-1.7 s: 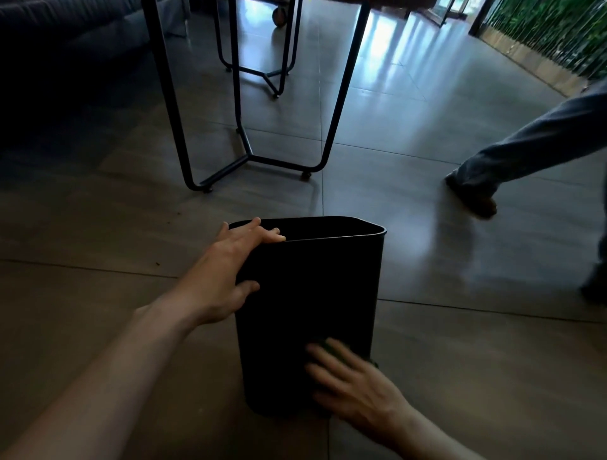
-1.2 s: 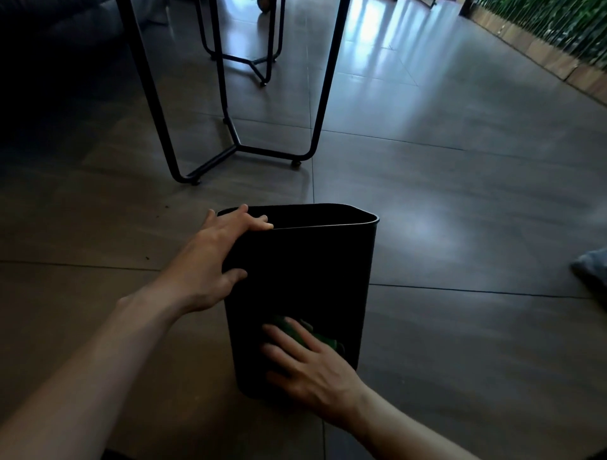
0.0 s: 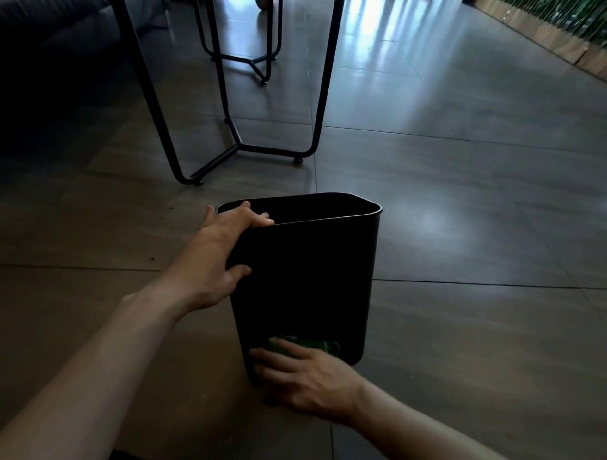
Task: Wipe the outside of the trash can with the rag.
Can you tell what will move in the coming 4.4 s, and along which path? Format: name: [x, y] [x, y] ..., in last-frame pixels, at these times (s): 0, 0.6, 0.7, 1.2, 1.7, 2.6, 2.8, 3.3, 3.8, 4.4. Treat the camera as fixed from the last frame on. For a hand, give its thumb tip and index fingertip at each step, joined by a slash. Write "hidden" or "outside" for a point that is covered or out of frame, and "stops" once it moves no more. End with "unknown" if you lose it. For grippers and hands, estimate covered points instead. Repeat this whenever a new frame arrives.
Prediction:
black trash can: [302, 283] [294, 278] [296, 281] [278, 299] [264, 300] [265, 307] [270, 297] [266, 307] [268, 306] [262, 305]
dark green rag: [305, 346] [357, 243] [368, 214] [426, 242] [404, 268] [268, 222] [271, 284] [280, 232] [290, 205] [288, 210]
left hand: [249, 267]/[272, 222] [246, 261]/[265, 213] [247, 262]/[265, 218] [204, 259]/[224, 218] [190, 256]/[206, 209] [243, 238]/[260, 186] [237, 230]/[256, 185] [233, 231]/[252, 185] [240, 231]/[258, 189] [238, 231]/[254, 188]
right hand: [274, 388]/[264, 382] [344, 285]/[335, 275] [358, 248]/[348, 234] [397, 196]/[414, 205] [352, 241]/[341, 234] [265, 254]/[263, 229] [257, 345]/[239, 327] [260, 287]/[246, 261] [260, 248]/[252, 214] [255, 255]/[249, 217]

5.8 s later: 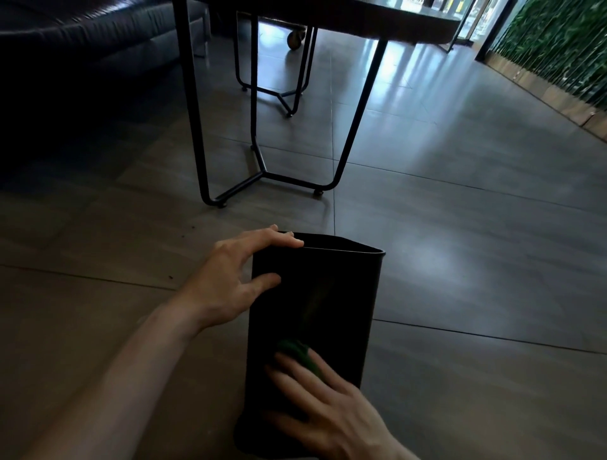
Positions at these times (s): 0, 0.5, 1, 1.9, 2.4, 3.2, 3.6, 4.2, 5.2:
black trash can: [311, 337] [310, 337] [311, 333] [304, 344] [302, 345] [297, 340] [284, 347] [269, 337] [304, 296]
dark green rag: [297, 357] [317, 347] [315, 358] [312, 309] [349, 291] [395, 336] [441, 318] [398, 315] [340, 313]
left hand: [278, 278]/[300, 239] [277, 281]/[299, 238] [276, 285]/[298, 241] [273, 284]/[295, 244] [274, 285]/[297, 247] [264, 286]/[283, 247] [246, 288]/[269, 253] [225, 287]/[242, 261] [284, 326]/[275, 223]
right hand: [282, 401]/[262, 402] [297, 398]/[279, 383] [298, 409]/[281, 399] [295, 358]/[281, 340] [325, 335]/[319, 307] [405, 340]/[394, 319] [438, 267]/[437, 276] [367, 279]/[353, 267] [341, 316]/[340, 309]

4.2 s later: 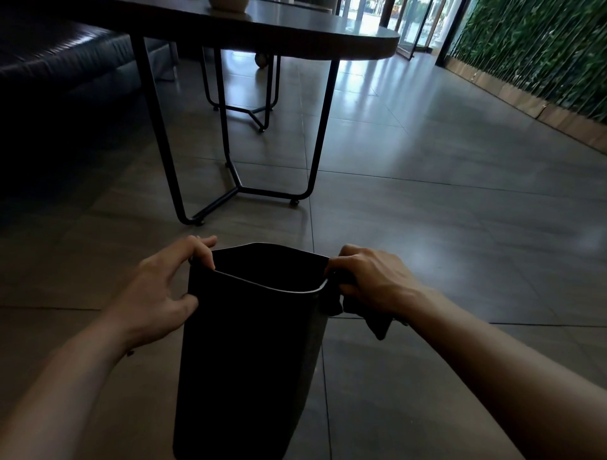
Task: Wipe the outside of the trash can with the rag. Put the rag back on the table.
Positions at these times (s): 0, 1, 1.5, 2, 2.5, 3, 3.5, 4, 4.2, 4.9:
black trash can: [251, 346] [282, 302] [281, 304] [279, 304] [279, 306] [282, 317] [282, 317] [282, 317] [282, 317] hidden
dark green rag: [365, 308] [310, 312] [379, 309] [364, 282] [368, 287] [310, 280] [306, 284] [322, 277] [340, 253] hidden
left hand: [195, 298]/[208, 272] [254, 329]/[240, 233] [251, 333]/[244, 239] [249, 332]/[244, 240] [251, 333]/[250, 242] [329, 332]/[313, 219] [261, 297]/[290, 269] [270, 295]/[303, 263] [278, 278]/[321, 243] unknown
right hand: [334, 278]/[321, 268] [311, 315]/[310, 308] [358, 267]/[358, 255] [354, 266]/[358, 250] [354, 296]/[362, 257] [304, 298]/[316, 242] [351, 287]/[332, 266] [364, 283]/[346, 258] [386, 258]/[366, 235] unknown

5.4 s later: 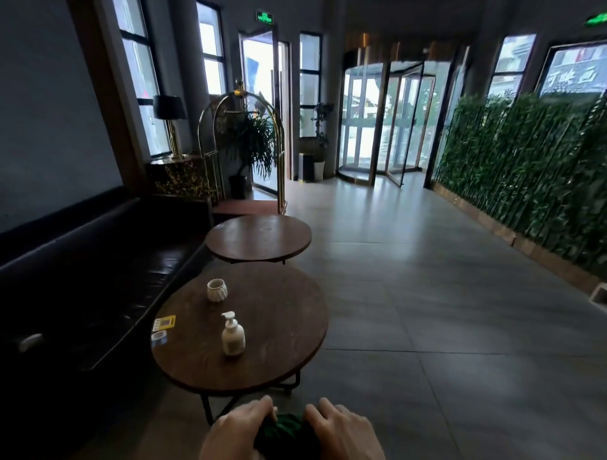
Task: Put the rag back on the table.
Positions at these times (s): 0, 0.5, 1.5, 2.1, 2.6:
dark green rag: [286, 436] [295, 401] [259, 252] [287, 279] [291, 309]
left hand: [282, 423]/[280, 408] [262, 390]/[278, 376] [241, 250]/[248, 240] [272, 280]/[279, 271] [284, 315]/[287, 301]
right hand: outside/[313, 455] [319, 383]/[307, 371] [274, 244]/[270, 239] [297, 276]/[294, 269] [299, 312]/[294, 302]

